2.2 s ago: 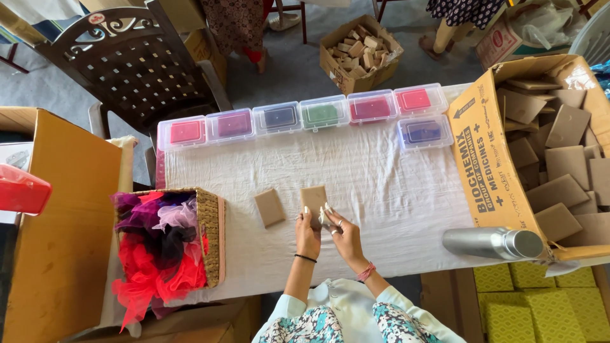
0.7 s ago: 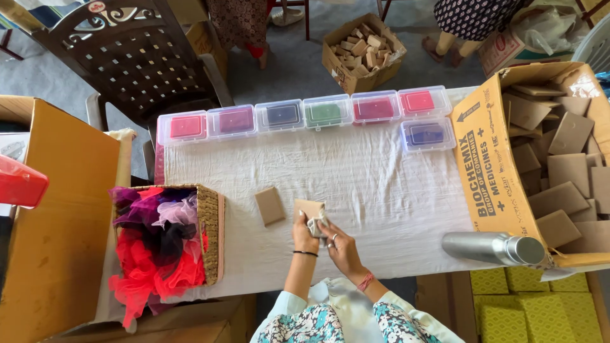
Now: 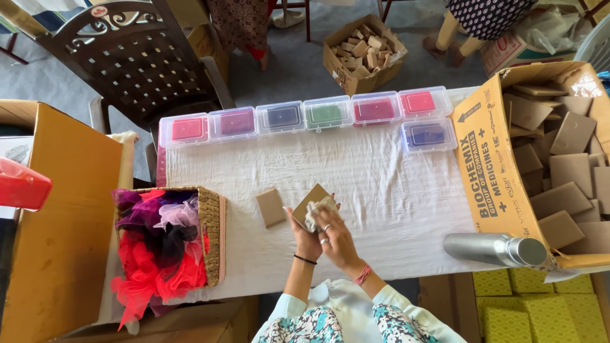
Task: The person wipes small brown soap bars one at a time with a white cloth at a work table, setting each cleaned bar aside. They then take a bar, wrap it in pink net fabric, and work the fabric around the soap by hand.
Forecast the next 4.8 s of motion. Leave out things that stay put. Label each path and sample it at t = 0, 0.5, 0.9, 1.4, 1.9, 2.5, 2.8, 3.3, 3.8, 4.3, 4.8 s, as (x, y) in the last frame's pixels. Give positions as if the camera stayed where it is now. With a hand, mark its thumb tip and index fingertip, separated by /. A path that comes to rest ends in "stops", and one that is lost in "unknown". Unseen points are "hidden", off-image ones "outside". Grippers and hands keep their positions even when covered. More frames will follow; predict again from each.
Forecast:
brown soap bar: (310, 205) (313, 201) (308, 219) (306, 209) (338, 212) (344, 202) (337, 197) (320, 209) (317, 226) (318, 228) (318, 222)
brown soap bar: (272, 208) (272, 208) (272, 208) (272, 208) (268, 204) (312, 209) (317, 217) (317, 213) (313, 230) hidden hidden
white wiping cloth: (319, 212) (311, 219) (326, 200) (319, 206) (350, 219) (356, 210) (352, 206) (322, 222) (337, 215) (337, 215) (332, 227)
left hand: (287, 209)/(322, 194) (288, 209)/(318, 198) (290, 209)/(317, 197) (293, 213)/(306, 201) (288, 207)/(262, 195) (298, 211)/(309, 200) (303, 214)/(323, 207) (315, 219)/(326, 210) (298, 215)/(312, 210) (301, 214)/(307, 210) (308, 212)/(297, 209)
right hand: (323, 228)/(315, 207) (319, 235)/(303, 217) (326, 219)/(314, 195) (323, 213)/(319, 194) (350, 219)/(352, 206) (352, 213)/(355, 199) (351, 211)/(355, 199) (331, 223)/(329, 210) (346, 216)/(343, 208) (348, 213)/(343, 205) (326, 234)/(327, 217)

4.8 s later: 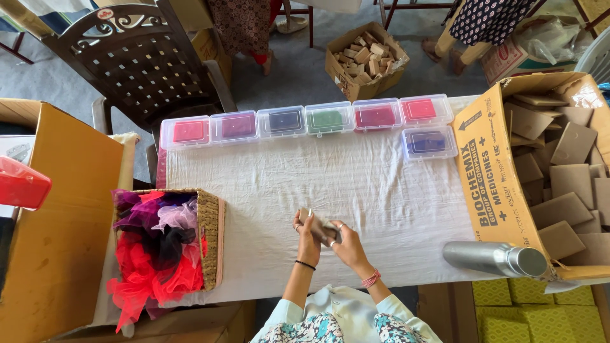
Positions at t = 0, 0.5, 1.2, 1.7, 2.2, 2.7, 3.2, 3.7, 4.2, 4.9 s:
brown soap bar: (318, 228) (304, 216) (309, 214) (308, 212) (308, 216) (319, 220) (331, 228) (304, 222) (312, 235) (316, 232)
white wiping cloth: (333, 233) (341, 227) (312, 227) (313, 223) (309, 235) (363, 213) (340, 210) (353, 208) (312, 214) (316, 212)
left hand: (309, 217)/(298, 214) (280, 208)/(297, 195) (294, 213)/(311, 203) (292, 208)/(309, 200) (294, 209)/(307, 200) (309, 212)/(319, 208) (326, 221)/(316, 207) (293, 215)/(301, 209) (297, 217)/(314, 211) (305, 217)/(319, 212)
right hand: (327, 240)/(328, 223) (339, 231)/(338, 223) (321, 240)/(306, 223) (313, 240)/(302, 220) (323, 246)/(306, 223) (376, 207)/(371, 200) (341, 216)/(332, 199) (353, 217)/(348, 199) (322, 233)/(310, 218) (329, 225)/(319, 204)

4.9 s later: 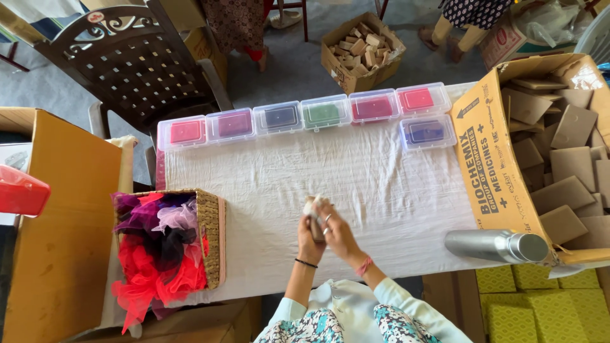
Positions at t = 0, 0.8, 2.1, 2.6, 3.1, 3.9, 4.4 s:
brown soap bar: (316, 227) (324, 217) (329, 225) (326, 240) (301, 213) (316, 217) (322, 213)
white wiping cloth: (315, 207) (334, 195) (330, 204) (318, 208) (321, 217) (336, 229) (343, 228)
left hand: (305, 213)/(319, 207) (314, 213)/(315, 207) (319, 215)/(330, 210) (329, 230)/(336, 219) (306, 209)/(314, 206) (312, 207)/(299, 202) (322, 205)/(309, 195)
right hand: (330, 220)/(318, 199) (339, 209)/(331, 189) (340, 221)/(331, 198) (329, 213)/(318, 205) (335, 216)/(327, 204) (329, 230)/(325, 220) (332, 231)/(331, 219)

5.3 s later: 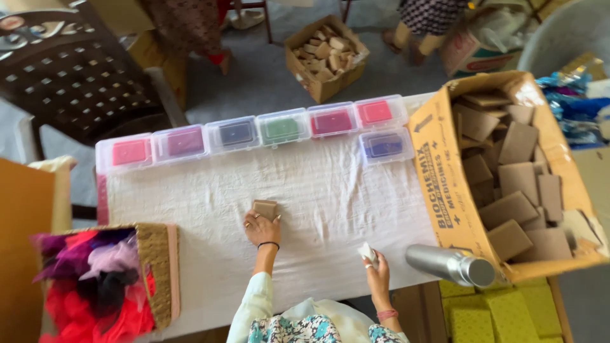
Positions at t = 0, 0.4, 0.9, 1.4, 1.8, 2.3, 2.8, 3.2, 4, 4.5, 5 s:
white wiping cloth: (368, 253) (386, 234) (389, 225) (374, 210) stops
pink net fabric: hidden hidden hidden hidden (128, 238) (304, 261) (296, 258) (298, 249) (294, 240) (296, 248) (297, 254)
left hand: (280, 217)/(251, 211) (267, 276)/(244, 261) (225, 294)/(201, 284) (147, 264)/(122, 259) (94, 249)/(86, 252) (266, 260)/(275, 256) (232, 257)/(235, 254) (225, 253)/(230, 252) (279, 253)/(277, 259) (259, 263)/(259, 267) (251, 271)/(254, 269)
right hand: (364, 256)/(369, 247) (381, 240)/(394, 226) (370, 235)/(392, 223) (334, 245)/(343, 228) (339, 250)/(347, 234) (311, 270)/(316, 227) (335, 248)/(330, 244) (355, 238)/(353, 234) (312, 234)/(310, 227) (327, 233)/(324, 234) (332, 247)/(328, 245)

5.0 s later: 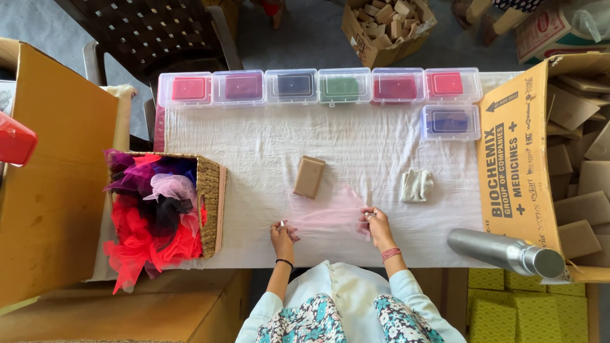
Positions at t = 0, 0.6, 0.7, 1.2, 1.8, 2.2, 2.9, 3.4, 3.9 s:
brown soap bar: (309, 176) (309, 176) (309, 176) (309, 176) (315, 168) (314, 169) (362, 187) (353, 196) (379, 209)
pink net fabric: (330, 215) (330, 220) (330, 219) (330, 213) (347, 215) (344, 219) (316, 217) (316, 217) (342, 214)
left hand: (283, 223)/(285, 222) (283, 228)/(280, 226) (285, 228)/(280, 226) (314, 193)/(305, 180) (325, 179)/(307, 159) (324, 180)/(307, 159) (365, 192)/(347, 171) (351, 205)/(340, 176) (323, 209)/(319, 192)
right hand: (366, 214)/(362, 212) (372, 214)/(374, 210) (370, 215)/(375, 209) (341, 204)/(341, 199) (369, 216)/(368, 213) (369, 222)/(368, 218) (361, 211)/(367, 192) (349, 220)/(348, 206) (383, 229)/(381, 215)

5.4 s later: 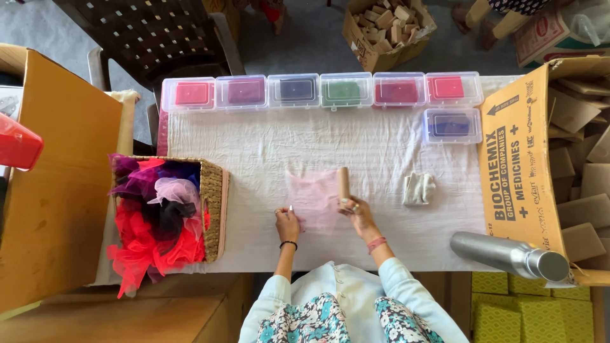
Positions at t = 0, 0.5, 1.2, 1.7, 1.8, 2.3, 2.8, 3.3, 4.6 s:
brown soap bar: (343, 186) (357, 194) (316, 210) (325, 213) (324, 213) (325, 216) (325, 216) (325, 216) (317, 214)
pink net fabric: (314, 200) (322, 201) (326, 191) (332, 194) (333, 193) (327, 193) (321, 185) (322, 188) (325, 191)
left hand: (292, 206)/(290, 211) (298, 217)/(285, 216) (319, 248)/(322, 243) (312, 236)/(299, 228) (312, 237)/(301, 227) (302, 211)/(288, 196) (293, 175)/(290, 175) (301, 222)/(288, 218) (301, 230)/(298, 231)
right hand: (346, 200)/(340, 197) (355, 212)/(361, 197) (328, 227)/(324, 199) (337, 228)/(332, 199) (338, 229)/(333, 201) (346, 191)/(359, 177) (348, 167)/(350, 166) (347, 213)/(350, 208) (318, 230)/(316, 202)

